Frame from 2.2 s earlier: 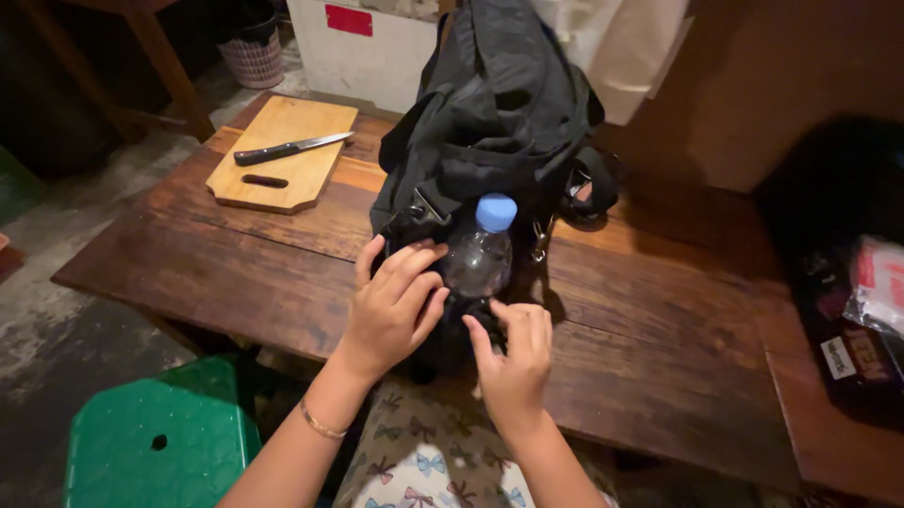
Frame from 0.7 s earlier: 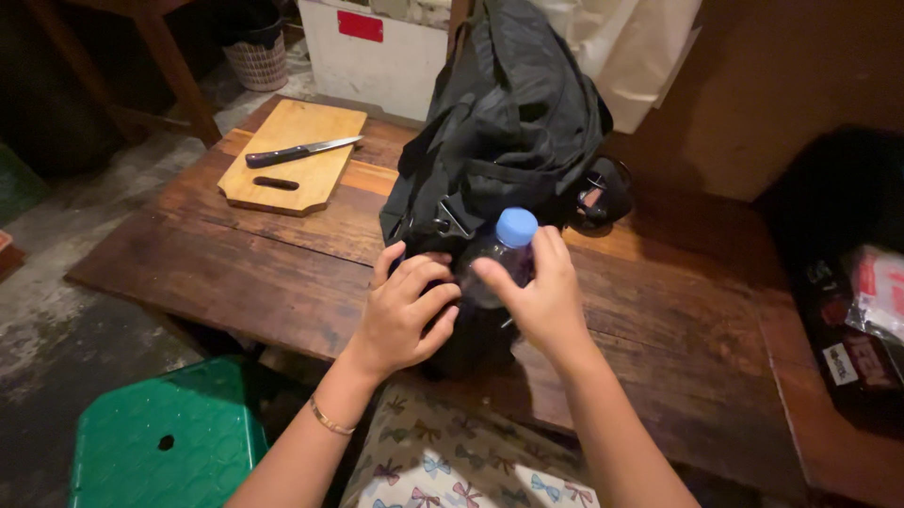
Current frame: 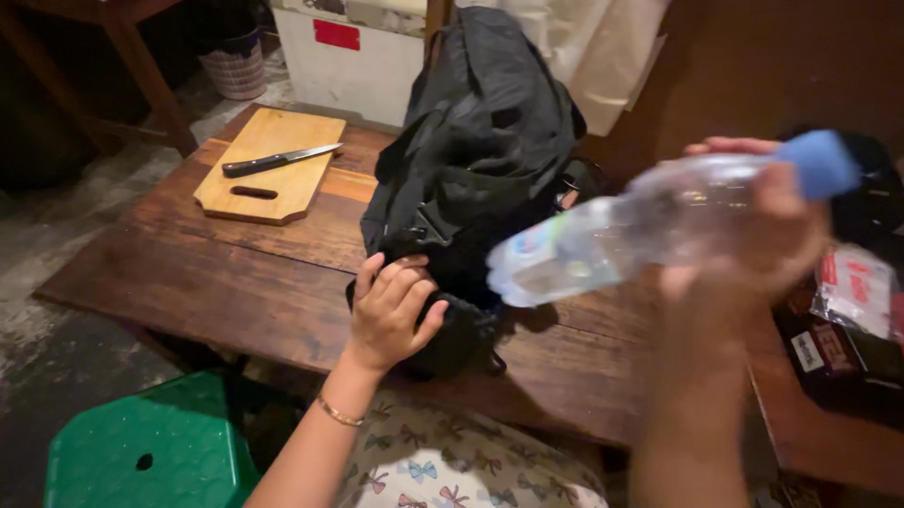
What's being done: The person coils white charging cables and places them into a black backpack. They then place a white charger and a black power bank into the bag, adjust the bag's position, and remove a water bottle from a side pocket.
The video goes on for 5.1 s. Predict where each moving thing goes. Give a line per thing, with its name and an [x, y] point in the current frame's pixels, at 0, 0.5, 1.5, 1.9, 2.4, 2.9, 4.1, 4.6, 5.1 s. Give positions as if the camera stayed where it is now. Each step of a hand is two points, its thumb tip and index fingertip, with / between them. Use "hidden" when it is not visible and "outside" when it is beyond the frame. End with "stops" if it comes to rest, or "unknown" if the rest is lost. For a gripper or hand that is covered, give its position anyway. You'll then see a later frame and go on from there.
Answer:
black duffel bag: [469, 176] [469, 176] [469, 176] [489, 171] [420, 181] [378, 163] [406, 181] [390, 164] [390, 164]
clear water bottle with blue cap: [664, 223] [665, 299] [686, 196] stops
left hand: [444, 299]/[432, 284] [436, 295]/[427, 283] [443, 297]/[432, 288] [507, 334]/[463, 280] [352, 299]/[320, 284] [256, 236]/[207, 207] [302, 307]/[239, 296] [391, 245]/[396, 191] [389, 255]/[389, 194]
right hand: [746, 173]/[728, 158] [696, 244]/[713, 250] [644, 219]/[696, 201] [598, 248]/[611, 244] [499, 281]/[502, 259] [537, 208]/[534, 200] [535, 249]/[554, 242] [463, 282]/[458, 257] [453, 292]/[438, 285]

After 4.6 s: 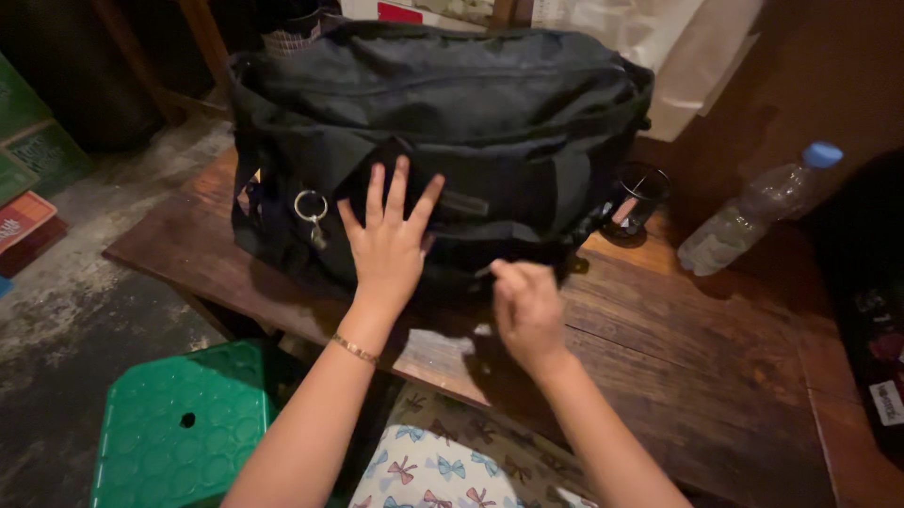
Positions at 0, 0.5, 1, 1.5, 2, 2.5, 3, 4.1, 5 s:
black charger plug: hidden hidden hidden [507, 280] [588, 354] [599, 361] [704, 314] [701, 295] [701, 295]
left hand: [428, 231]/[439, 177] [425, 241]/[432, 180] [435, 250]/[429, 185] [435, 250]/[429, 194] [433, 245]/[425, 189] [433, 245]/[423, 190] [434, 246]/[424, 193] [397, 288]/[403, 253] [381, 285]/[384, 267]
right hand: [497, 279]/[495, 253] [486, 287]/[471, 277] [474, 280]/[470, 276] [556, 277]/[551, 279] [633, 365]/[624, 369] [597, 382]/[618, 352] [722, 334]/[724, 311] [433, 274]/[435, 270] [434, 261]/[434, 257]

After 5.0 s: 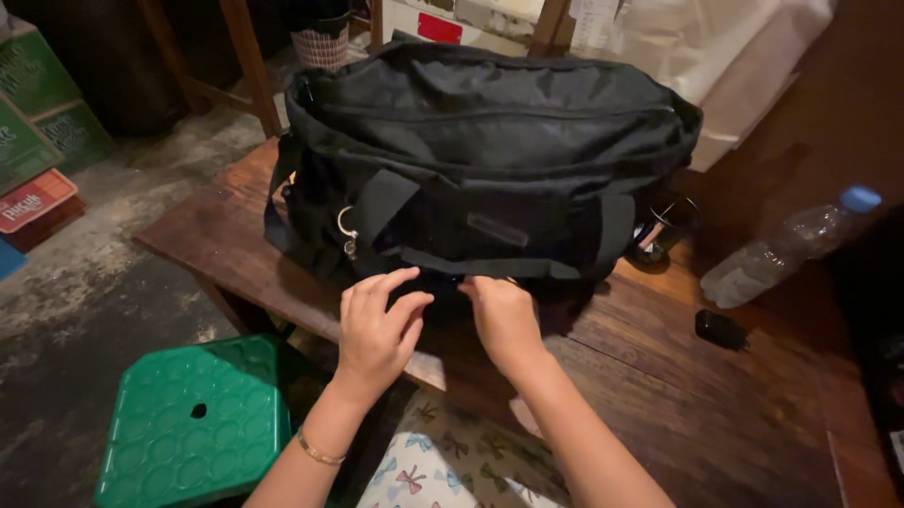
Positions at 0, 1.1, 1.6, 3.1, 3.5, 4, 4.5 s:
black charger plug: hidden [650, 414] [747, 393] [751, 370] stops
left hand: [418, 310]/[424, 293] [625, 428]/[626, 390] [614, 421]/[608, 387] [492, 333]/[490, 310] [481, 333]/[488, 318] [490, 319]/[493, 304] [550, 370]/[535, 339]
right hand: [468, 287]/[468, 283] [632, 437]/[642, 400] [730, 409]/[745, 385] [522, 312]/[518, 311] [501, 321]/[507, 323] [498, 297]/[501, 285] [597, 349]/[599, 328]

